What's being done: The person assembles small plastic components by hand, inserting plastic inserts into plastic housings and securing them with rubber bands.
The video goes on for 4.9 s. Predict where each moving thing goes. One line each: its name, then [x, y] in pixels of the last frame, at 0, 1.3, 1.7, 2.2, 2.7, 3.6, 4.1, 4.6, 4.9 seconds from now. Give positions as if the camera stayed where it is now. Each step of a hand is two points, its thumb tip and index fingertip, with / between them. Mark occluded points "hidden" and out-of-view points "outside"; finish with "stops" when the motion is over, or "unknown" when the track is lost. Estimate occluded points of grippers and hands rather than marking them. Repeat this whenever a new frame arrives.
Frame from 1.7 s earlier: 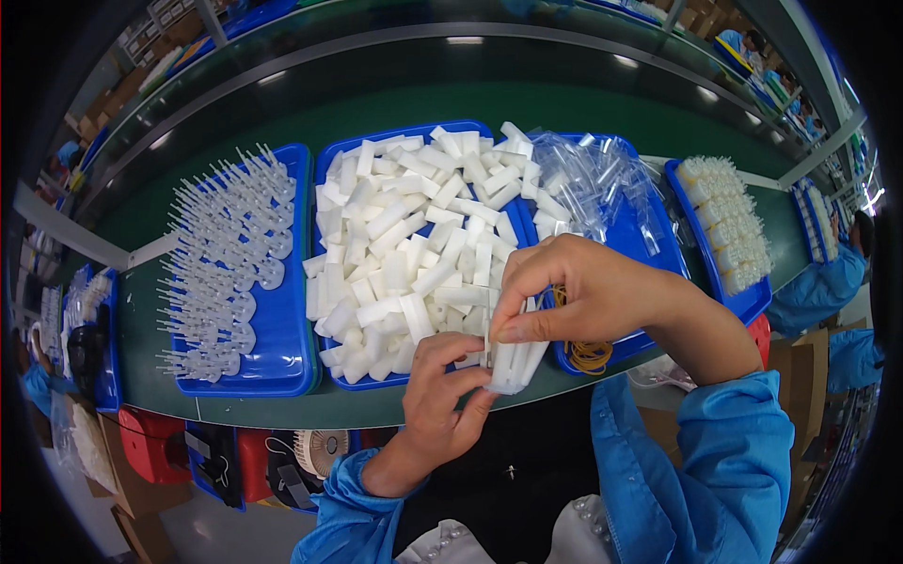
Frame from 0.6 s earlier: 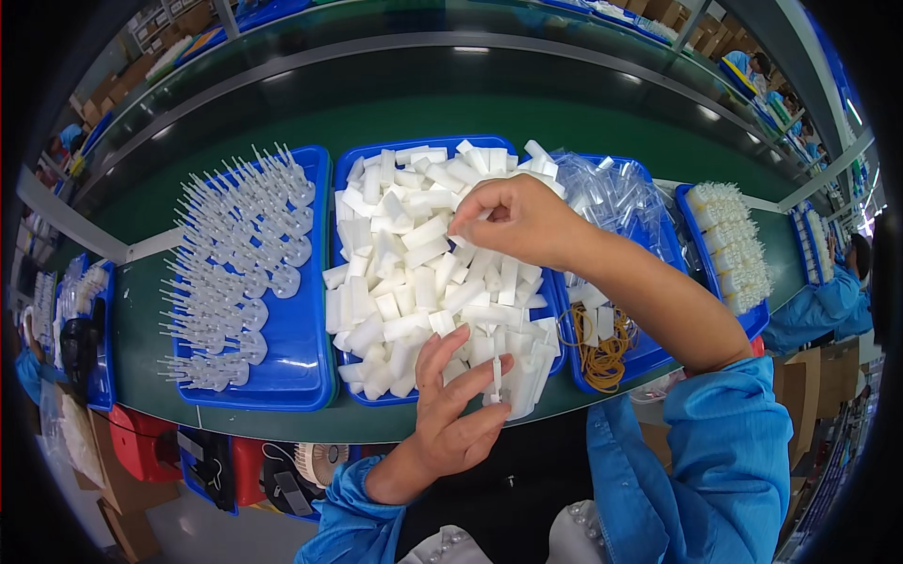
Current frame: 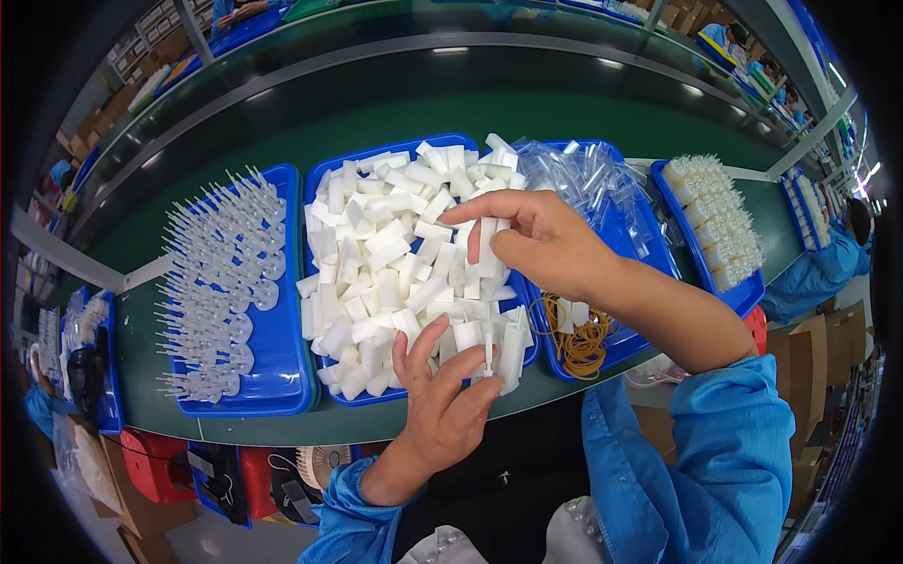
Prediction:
white pronged plastic holder with foam inserts: [497, 352] [519, 360] [523, 373] [537, 357] [558, 354] [543, 331] [544, 330] [547, 333] [547, 338]
white foam insert: [488, 244] [515, 345] [526, 362] [540, 363] [557, 366] [533, 338] [540, 337] [543, 340] [543, 346]
clear plastic sleeve: hidden hidden hidden hidden hidden [618, 251] [615, 296] [591, 317] [594, 321]
left hand: [486, 390]/[499, 383] [501, 390]/[513, 390] [504, 399]/[501, 400] [524, 395]/[510, 375] [557, 377]/[559, 345] [545, 345]/[538, 329] [554, 349]/[549, 320] [561, 347]/[549, 326] [565, 352]/[551, 331]
right hand: [493, 247]/[450, 227] [534, 337]/[501, 324] [541, 354]/[519, 348] [563, 362]/[546, 343] [577, 372]/[581, 349] [625, 264]/[623, 253] [620, 298]/[612, 257] [598, 313]/[580, 281] [597, 321]/[583, 290]

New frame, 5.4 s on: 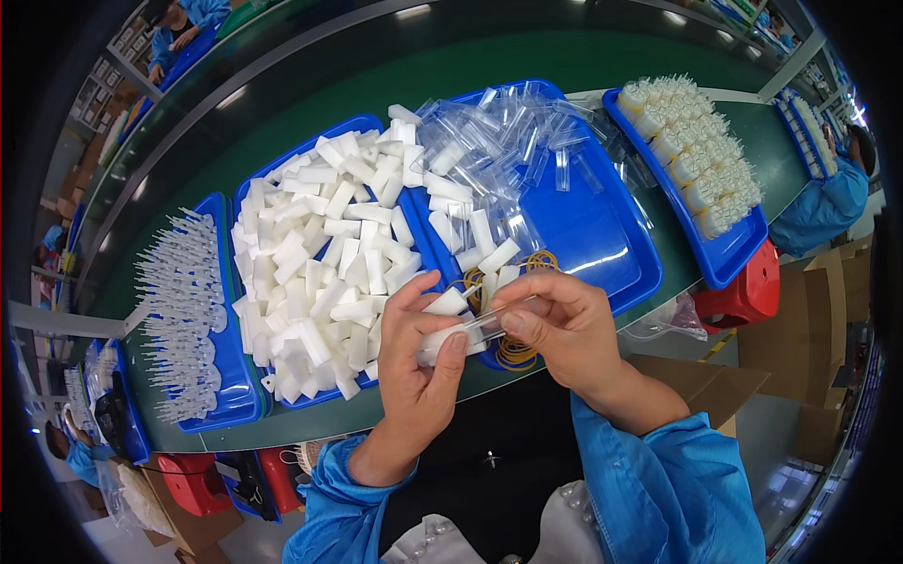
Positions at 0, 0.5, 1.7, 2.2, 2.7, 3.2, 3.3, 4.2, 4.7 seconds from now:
white pronged plastic holder with foam inserts: [450, 333] [457, 329] [461, 361] [482, 349] [488, 347] [483, 344] [481, 343] [445, 342] [447, 341]
clear plastic sleeve: [501, 319] [507, 311] [471, 384] [489, 365] [495, 356] [492, 356] [491, 356] hidden hidden
left hand: [464, 337]/[459, 324] [477, 341]/[462, 323] [491, 466]/[375, 342] [501, 374]/[482, 332] [509, 378]/[497, 330] [499, 370]/[484, 344] [496, 371]/[481, 345] [462, 368]/[455, 342] [466, 363]/[457, 336]
right hand: [509, 321]/[496, 286] [512, 306]/[499, 283] [491, 401]/[491, 373] [499, 377]/[508, 340] [514, 369]/[521, 365] [507, 368]/[504, 340] [506, 365]/[502, 342] [550, 160]/[573, 149] [572, 208]/[567, 173]

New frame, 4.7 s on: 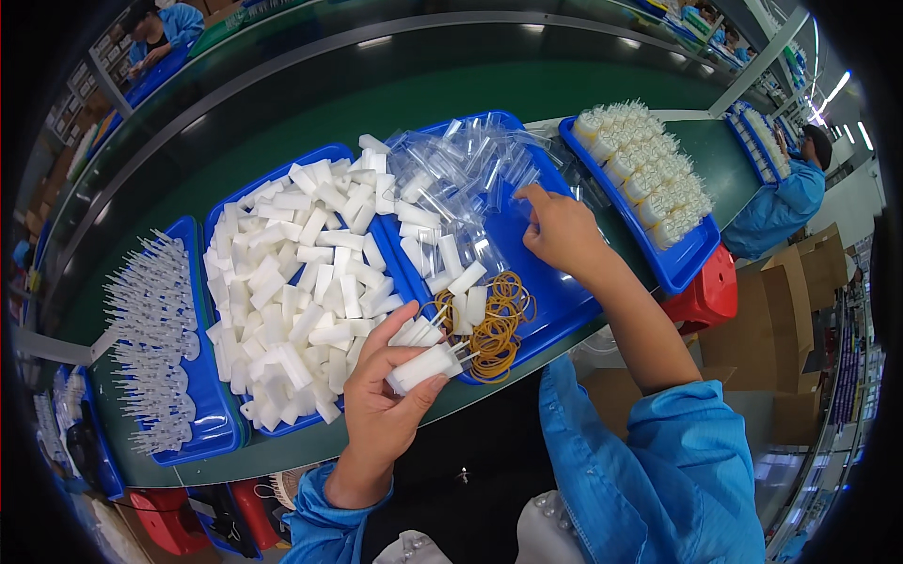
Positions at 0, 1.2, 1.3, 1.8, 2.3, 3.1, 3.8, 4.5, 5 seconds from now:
white pronged plastic holder with foam inserts: [423, 360] [426, 353] [422, 355] [430, 357] [433, 360] [443, 367] [433, 372] [421, 362] [435, 373]
clear plastic sleeve: [523, 206] [479, 325] [475, 330] [472, 338] [475, 330] [452, 378] [442, 376] hidden hidden
left hand: [443, 379]/[432, 354] [444, 368]/[436, 343] [443, 364]/[433, 346] [439, 359]/[436, 354] [445, 366]/[436, 357] [467, 388]/[403, 314] [446, 392]/[435, 357] [434, 373]/[419, 345] [447, 387]/[437, 355]
right hand: [531, 230]/[525, 198] [477, 328]/[461, 289] [478, 333]/[465, 301] [477, 348]/[472, 316] [472, 342]/[458, 306] [458, 385]/[454, 363] [466, 400]/[462, 384] [517, 233]/[492, 206] [465, 375]/[453, 361]

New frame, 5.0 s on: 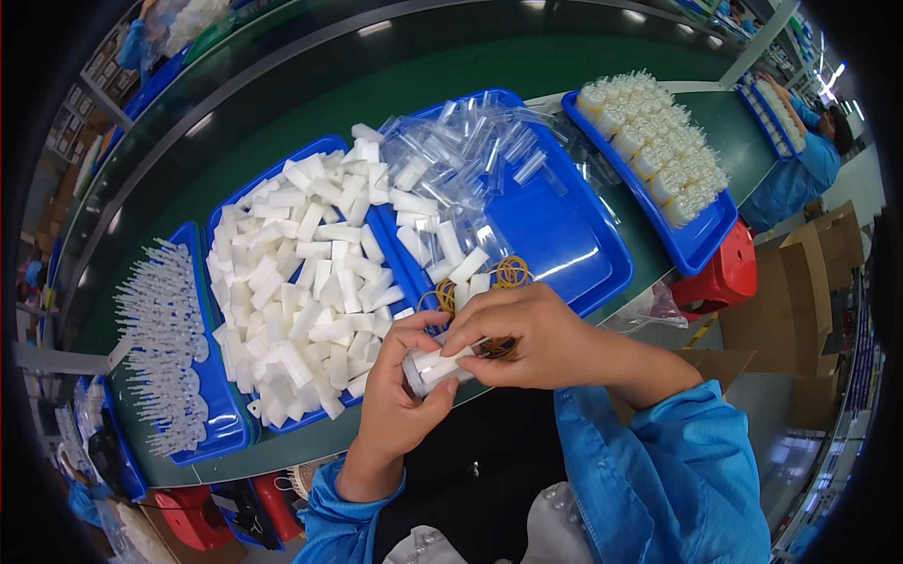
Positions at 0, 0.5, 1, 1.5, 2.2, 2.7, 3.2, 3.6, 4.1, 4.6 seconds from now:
white pronged plastic holder with foam inserts: [437, 367] [433, 348] [430, 354] [428, 345] [431, 348] [425, 353] [428, 352] [431, 356] [440, 357] [440, 363]
clear plastic sleeve: hidden hidden [523, 185] [491, 286] [479, 312] [477, 321] [468, 319] [474, 323] [463, 348] [453, 370]
left hand: [451, 380]/[439, 348] [442, 360]/[434, 333] [440, 364]/[434, 340] [441, 357]/[434, 328] [445, 361]/[436, 333] [441, 352]/[435, 340] [425, 345]/[423, 339] [433, 355]/[435, 349] [473, 374]/[436, 329] [463, 378]/[411, 307]
right hand: [467, 369]/[454, 354] [490, 267]/[480, 252] [534, 182]/[527, 177] [506, 309]/[488, 284] [484, 318]/[466, 271] [487, 329]/[469, 297] [476, 331]/[463, 298] [481, 331]/[465, 301] [480, 360]/[471, 328] [489, 367]/[485, 344]

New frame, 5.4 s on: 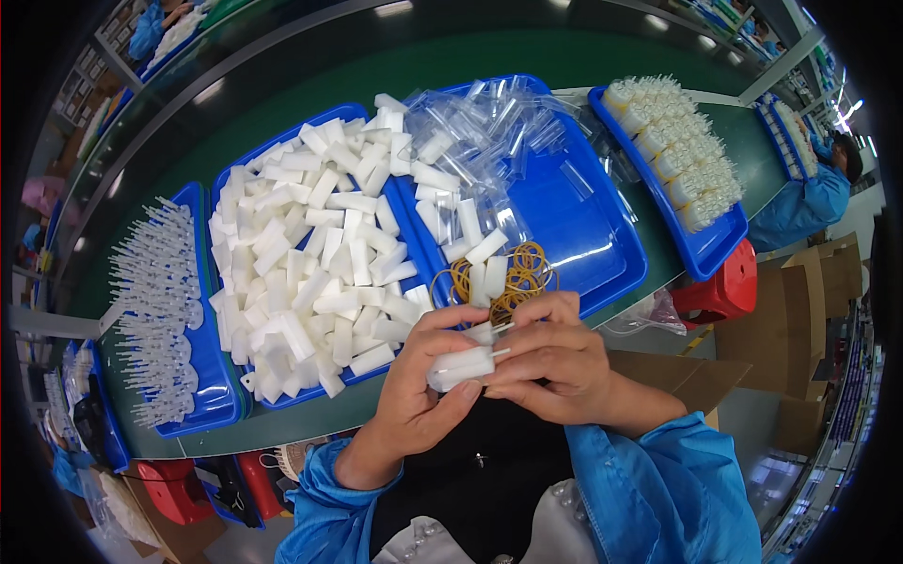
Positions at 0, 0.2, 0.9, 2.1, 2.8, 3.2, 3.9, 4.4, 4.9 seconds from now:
white pronged plastic holder with foam inserts: [463, 361] [453, 363] [442, 347] [449, 334] [447, 336] [456, 336] [458, 358] [454, 363] [452, 356]
clear plastic sleeve: hidden hidden [510, 212] [504, 299] [496, 316] [499, 323] [476, 375] hidden hidden
left hand: [475, 386]/[472, 344] [473, 381]/[468, 354] [452, 359]/[439, 332] [468, 350]/[461, 324] [467, 344]/[460, 331] [469, 351]/[460, 328] [466, 472]/[390, 329] [465, 387]/[462, 335] [460, 368]/[451, 340]
right hand: [491, 396]/[494, 377] [487, 393]/[491, 377] [519, 238]/[510, 198] [505, 304]/[488, 266] [503, 317]/[489, 289] [507, 321]/[498, 289] [485, 391]/[486, 358] [480, 406]/[483, 389] [517, 232]/[516, 217]

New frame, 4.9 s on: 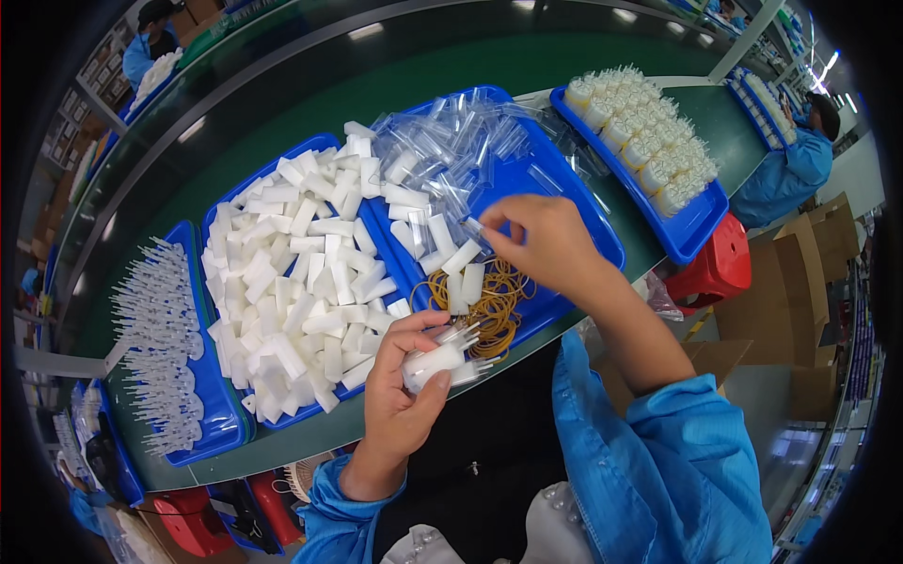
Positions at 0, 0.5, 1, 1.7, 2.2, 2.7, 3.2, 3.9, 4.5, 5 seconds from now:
white pronged plastic holder with foam inserts: [437, 362] [428, 360] [430, 356] [432, 353] [436, 349] [435, 354] [442, 353] [443, 361] [465, 405] [415, 385]
clear plastic sleeve: [480, 230] [498, 229] [495, 304] [482, 320] [473, 331] [473, 348] [476, 352] [456, 371] hidden hidden
left hand: [446, 373]/[435, 347] [437, 368]/[427, 347] [439, 366]/[429, 343] [450, 360]/[435, 338] [444, 353]/[440, 341] [466, 375]/[437, 345] [446, 364]/[435, 348] [496, 444]/[371, 328] [397, 424]/[406, 310] [460, 420]/[445, 348]
right hand: [492, 238]/[490, 225] [507, 233]/[502, 210] [503, 326]/[484, 290] [494, 324]/[475, 290] [491, 338]/[478, 300] [486, 352]/[475, 321] [486, 361]/[489, 330] [470, 378]/[470, 351] [512, 432]/[499, 406] [421, 296]/[416, 284]

